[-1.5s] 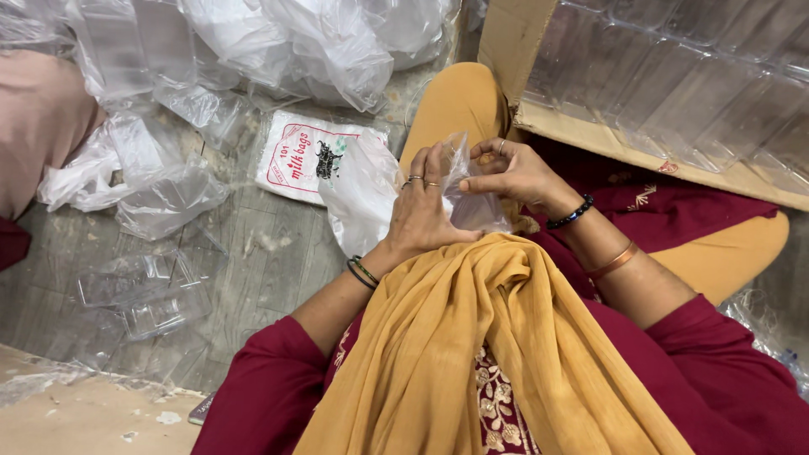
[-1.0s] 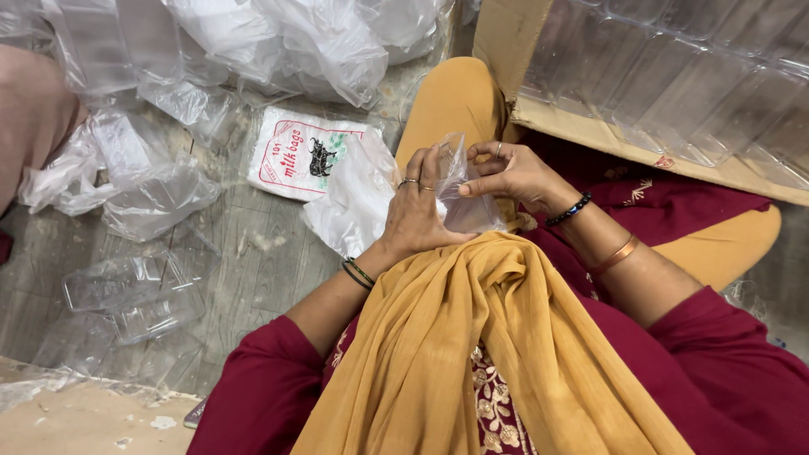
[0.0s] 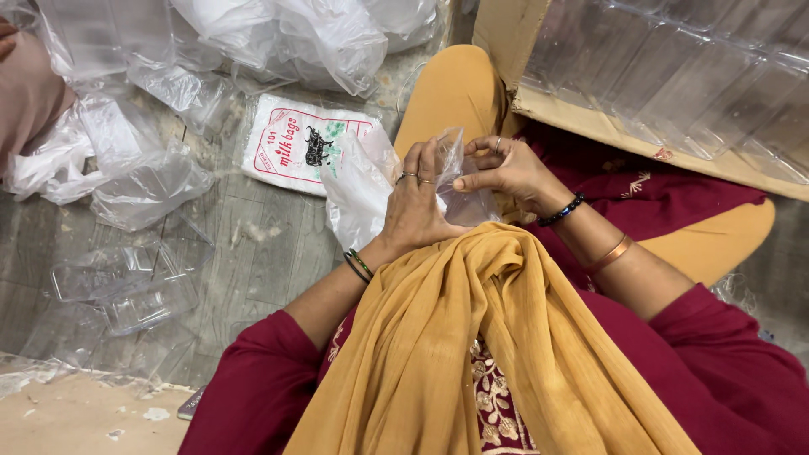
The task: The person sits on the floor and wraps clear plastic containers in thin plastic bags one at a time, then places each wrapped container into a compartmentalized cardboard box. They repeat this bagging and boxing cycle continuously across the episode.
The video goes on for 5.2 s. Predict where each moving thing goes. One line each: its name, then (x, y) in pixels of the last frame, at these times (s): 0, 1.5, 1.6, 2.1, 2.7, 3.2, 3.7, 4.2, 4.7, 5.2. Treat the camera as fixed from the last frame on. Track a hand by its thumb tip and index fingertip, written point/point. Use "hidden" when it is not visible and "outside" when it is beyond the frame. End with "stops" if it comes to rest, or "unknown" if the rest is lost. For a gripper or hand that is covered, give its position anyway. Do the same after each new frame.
clear plastic container: (458, 190) (441, 175) (440, 171) (441, 126) (455, 147) (445, 139) (477, 134) (504, 151) (502, 175) (490, 200)
thin clear plastic bag: (453, 177) (441, 166) (439, 165) (443, 121) (456, 142) (538, 135) (569, 209) (574, 212) (575, 200) (577, 183)
white cloth: (359, 190) (356, 185) (352, 187) (364, 168) (375, 192) (350, 183) (408, 214) (426, 220) (419, 212) (409, 212)
left hand: (476, 232)/(429, 136) (462, 211)/(409, 129) (461, 207)/(402, 129) (460, 153)/(403, 81) (402, 108)/(402, 90) (378, 123)/(385, 81) (436, 128)/(444, 103) (474, 141)/(474, 128) (453, 170)/(474, 163) (486, 204)/(489, 190)
right hand: (462, 185)/(464, 156) (462, 199)/(460, 170) (454, 200)/(456, 168) (458, 121)/(459, 120) (496, 165)/(496, 132) (572, 172)/(592, 143) (548, 144)/(552, 94) (564, 156)/(567, 119) (535, 194)/(552, 135) (526, 199)/(528, 209)

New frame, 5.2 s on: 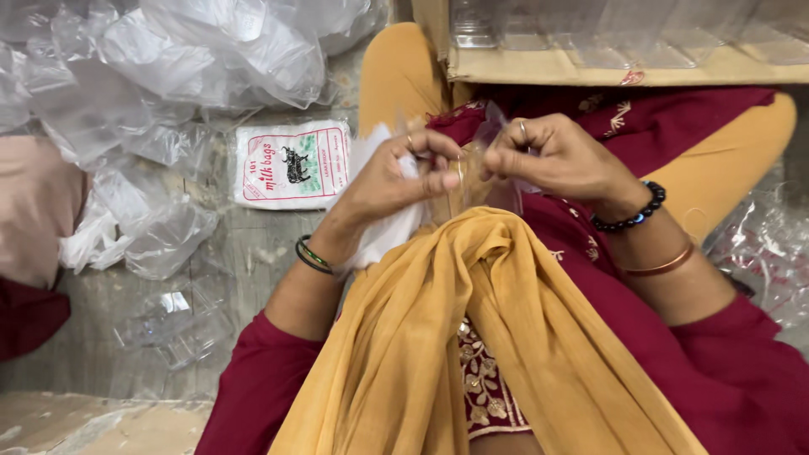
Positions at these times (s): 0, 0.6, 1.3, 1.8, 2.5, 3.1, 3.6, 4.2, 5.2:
clear plastic container: (461, 174) (493, 173) (480, 141) (525, 141) (645, 141) hidden hidden hidden (476, 54)
thin clear plastic bag: (499, 158) (499, 158) (538, 162) (570, 117) (551, 93) (425, 96) (463, 149) (497, 159) (464, 135)
white cloth: (379, 209) (394, 212) (359, 187) (384, 178) (446, 95) (379, 164) (373, 117) (390, 107) (406, 159)
left hand: (451, 181)/(456, 165) (449, 149)/(454, 143) (430, 132)/(427, 129) (438, 103)/(441, 107) (567, 189)/(600, 106) (388, 96)/(379, 119) (434, 127)/(439, 122) (506, 125)/(505, 104) (456, 74)/(471, 39)
right hand: (492, 165)/(499, 174) (528, 172)/(539, 168) (579, 183)/(596, 153) (589, 137)/(593, 138) (598, 142)/(610, 160) (535, 126)/(534, 126) (702, 215)/(735, 215) outside (514, 75)/outside

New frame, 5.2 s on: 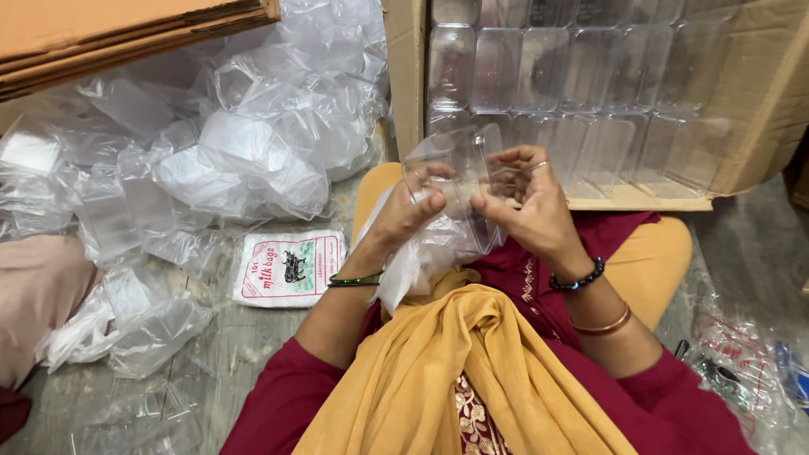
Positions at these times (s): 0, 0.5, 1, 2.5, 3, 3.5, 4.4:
clear plastic container: (453, 187) (445, 195) (402, 229) (406, 233) (372, 223) (412, 246) (465, 147)
thin clear plastic bag: (445, 243) (431, 250) (343, 226) hidden hidden hidden (425, 204)
white cloth: (398, 263) (390, 272) (287, 271) (318, 273) (343, 268) (354, 293) (404, 248)
left hand: (438, 200)/(449, 177) (439, 215)/(436, 183) (417, 261)/(365, 194) (425, 266)/(366, 203) (377, 203)/(357, 186) (384, 229)/(384, 222) (426, 146)/(437, 145)
right hand: (481, 202)/(505, 155) (464, 218)/(478, 166) (417, 237)/(423, 202) (416, 259)/(421, 225) (379, 242)/(377, 191) (421, 285)/(418, 222) (476, 157)/(506, 124)

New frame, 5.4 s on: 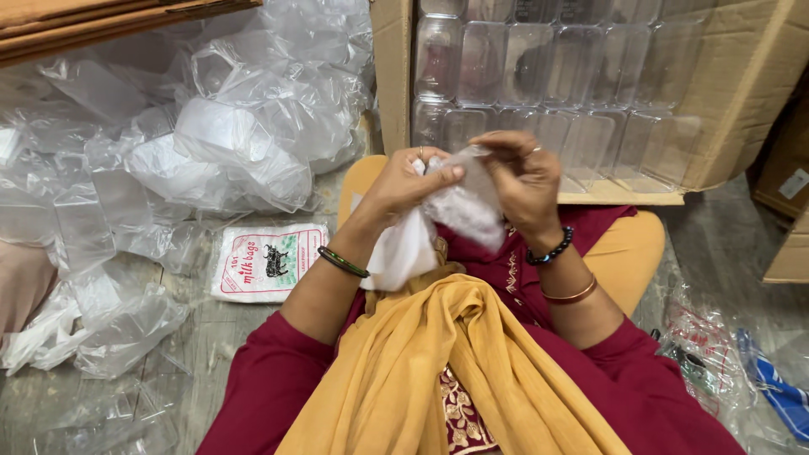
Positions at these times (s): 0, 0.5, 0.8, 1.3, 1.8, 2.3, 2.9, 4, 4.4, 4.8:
thin clear plastic bag: (465, 200) (463, 166) (450, 184) (463, 181) (456, 195) (429, 174) (441, 215) (482, 146) (485, 102) (493, 94)
white cloth: (402, 246) (398, 244) (364, 234) (398, 232) (393, 229) (378, 240) (390, 246) (419, 229) (444, 191) (436, 194)
left hand: (453, 171)/(455, 169) (429, 160)/(433, 161) (371, 122)/(381, 122) (437, 141)/(433, 156) (418, 136)/(418, 151) (420, 172)/(425, 167) (421, 157)/(416, 151) (440, 144)/(442, 138) (442, 96)/(439, 109) (451, 94)/(456, 113)
right hand: (491, 151)/(493, 140) (488, 152)/(487, 144) (499, 130)/(492, 133) (515, 118)/(499, 105) (464, 160)/(456, 150) (417, 256)/(399, 248) (461, 149)/(456, 154) (498, 172)/(495, 162) (490, 114)/(485, 104) (496, 111)/(486, 108)

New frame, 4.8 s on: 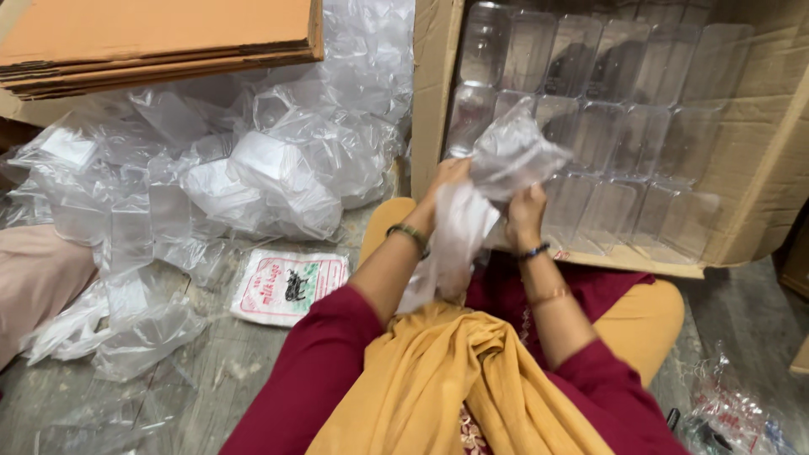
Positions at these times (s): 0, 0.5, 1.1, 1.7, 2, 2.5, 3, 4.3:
clear plastic container: (493, 187) (390, 262) (387, 259) (376, 242) (382, 247) (389, 254) (396, 254) (404, 262)
thin clear plastic bag: (516, 154) (386, 250) (385, 250) (362, 236) (380, 242) (387, 248) (395, 248) (403, 255)
white cloth: (453, 240) (374, 311) (383, 302) (400, 312) (369, 321) (373, 319) (376, 311) (386, 316)
left hand: (476, 150)/(479, 167) (375, 246)/(386, 245) (378, 266)/(384, 260) (394, 268)/(387, 253) (358, 252)/(358, 238) (390, 252)/(373, 245) (389, 261)/(390, 235) (399, 264)/(397, 240)
right hand: (517, 170)/(509, 166) (419, 241)/(407, 252) (414, 262)/(419, 255) (398, 224)/(402, 216) (406, 255)/(412, 244) (390, 284)/(398, 228) (408, 280)/(414, 241) (418, 289)/(424, 250)

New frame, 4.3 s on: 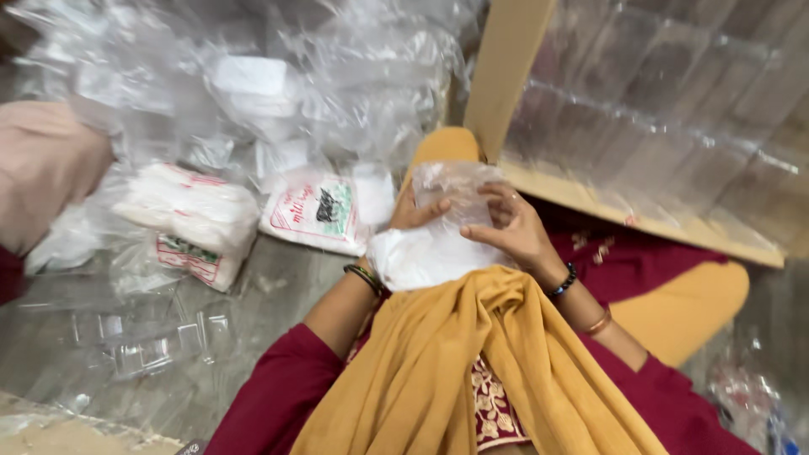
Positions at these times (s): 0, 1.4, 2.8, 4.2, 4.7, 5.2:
clear plastic container: (455, 202) (454, 210) (461, 215) (439, 176) (416, 178) (337, 97)
thin clear plastic bag: (455, 195) (454, 204) (461, 209) (439, 170) (415, 173) (337, 97)
white cloth: (427, 255) (414, 261) (406, 253) (410, 249) (400, 247) (255, 270)
left hand: (451, 204)/(449, 177) (452, 220)/(458, 194) (456, 223)/(473, 197) (446, 183)/(443, 175) (408, 184)/(410, 173) (219, 198)/(202, 211)
right hand: (468, 234)/(478, 192) (465, 243)/(469, 200) (456, 249)/(468, 204) (439, 208)/(461, 150) (435, 201)/(435, 167) (323, 77)/(356, 72)

